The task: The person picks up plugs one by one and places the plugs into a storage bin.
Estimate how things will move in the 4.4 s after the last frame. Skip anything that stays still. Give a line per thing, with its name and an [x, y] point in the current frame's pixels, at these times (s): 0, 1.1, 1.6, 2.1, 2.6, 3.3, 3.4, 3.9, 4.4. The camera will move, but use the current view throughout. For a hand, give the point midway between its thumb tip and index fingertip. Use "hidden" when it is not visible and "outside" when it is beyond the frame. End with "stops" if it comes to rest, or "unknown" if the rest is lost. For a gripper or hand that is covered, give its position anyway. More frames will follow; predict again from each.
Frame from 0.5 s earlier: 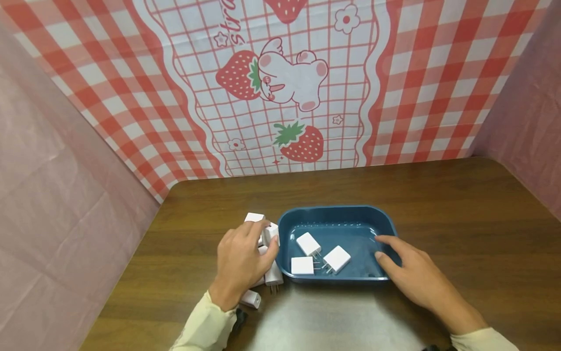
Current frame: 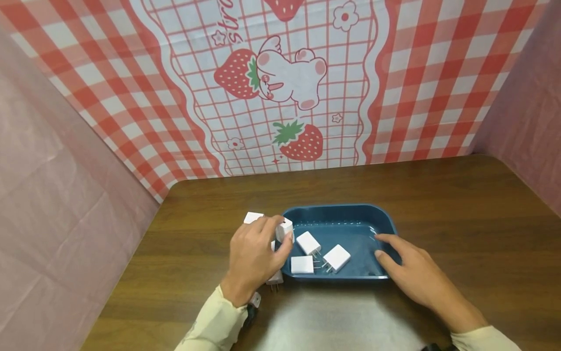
white charger plug: [284, 229] [335, 246] [346, 247] [356, 250] [370, 264] stops
left hand: [293, 227] [341, 242] [353, 243] [363, 245] [361, 247] [337, 243] [334, 242] [307, 234] [284, 236]

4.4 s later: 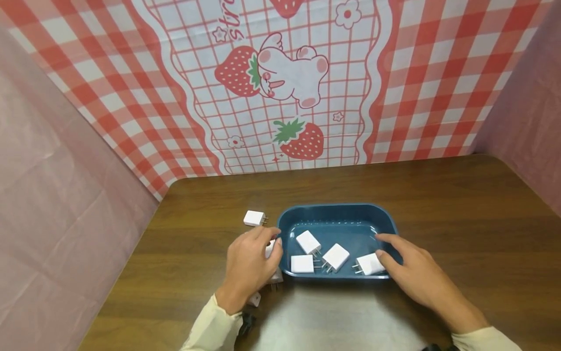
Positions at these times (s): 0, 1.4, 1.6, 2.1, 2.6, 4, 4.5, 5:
white charger plug: [255, 236] [255, 236] [257, 235] [257, 235] [255, 238] [261, 211] [282, 206] [308, 212]
left hand: [284, 235] [261, 234] [262, 234] [262, 234] [263, 235] [270, 212] [291, 206] [317, 210]

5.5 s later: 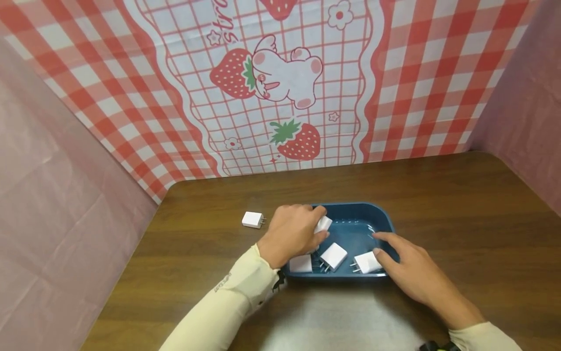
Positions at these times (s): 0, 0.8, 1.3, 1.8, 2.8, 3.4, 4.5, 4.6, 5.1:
white charger plug: [323, 224] [328, 221] [336, 224] [337, 235] [331, 232] stops
left hand: [329, 224] [332, 221] [339, 223] [342, 220] [310, 203] [281, 205] [258, 223] [257, 224] [261, 218]

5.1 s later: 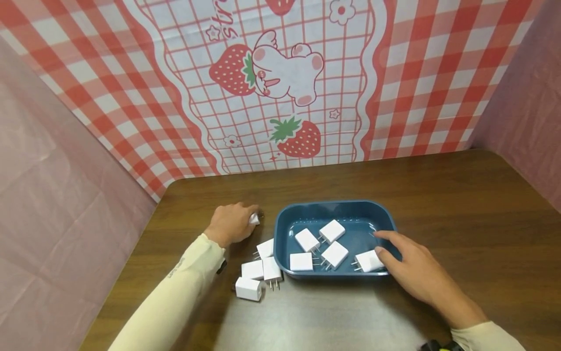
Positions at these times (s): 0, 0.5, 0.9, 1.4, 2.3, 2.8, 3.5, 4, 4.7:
white charger plug: [253, 218] [254, 213] [255, 212] [254, 206] [272, 203] [296, 210] [312, 207] [325, 203] [345, 210]
left hand: [261, 216] [261, 212] [261, 210] [261, 203] [280, 200] [304, 207] [320, 207] [334, 203] [352, 208]

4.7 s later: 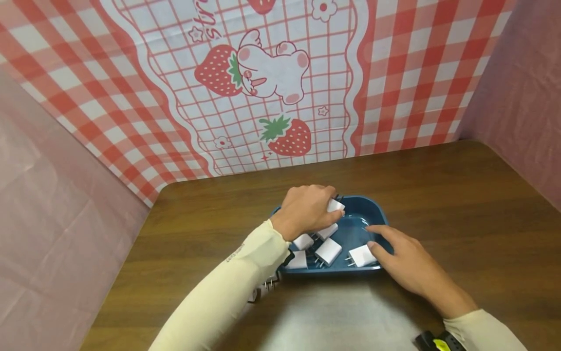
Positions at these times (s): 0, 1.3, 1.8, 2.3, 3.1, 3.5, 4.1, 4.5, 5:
white charger plug: [335, 207] [348, 232] stops
left hand: [343, 204] [356, 210] [343, 207] [317, 203] [263, 230] [255, 259] [250, 274] [253, 282] [254, 294]

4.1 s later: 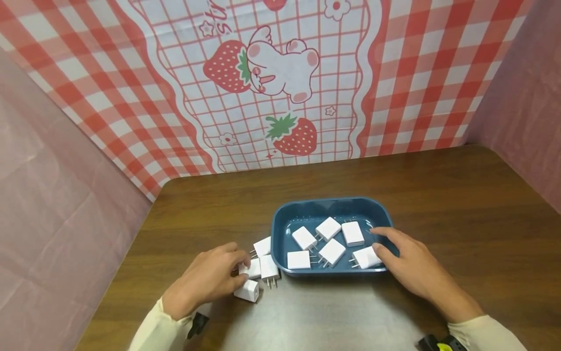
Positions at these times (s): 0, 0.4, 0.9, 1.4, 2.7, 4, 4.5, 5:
white charger plug: [247, 290] [247, 290] [245, 298] [246, 300] [248, 258] [275, 230] [280, 228] [287, 219]
left hand: [254, 272] [257, 280] [257, 292] [259, 300] [254, 258] [280, 232] [285, 229] [293, 220]

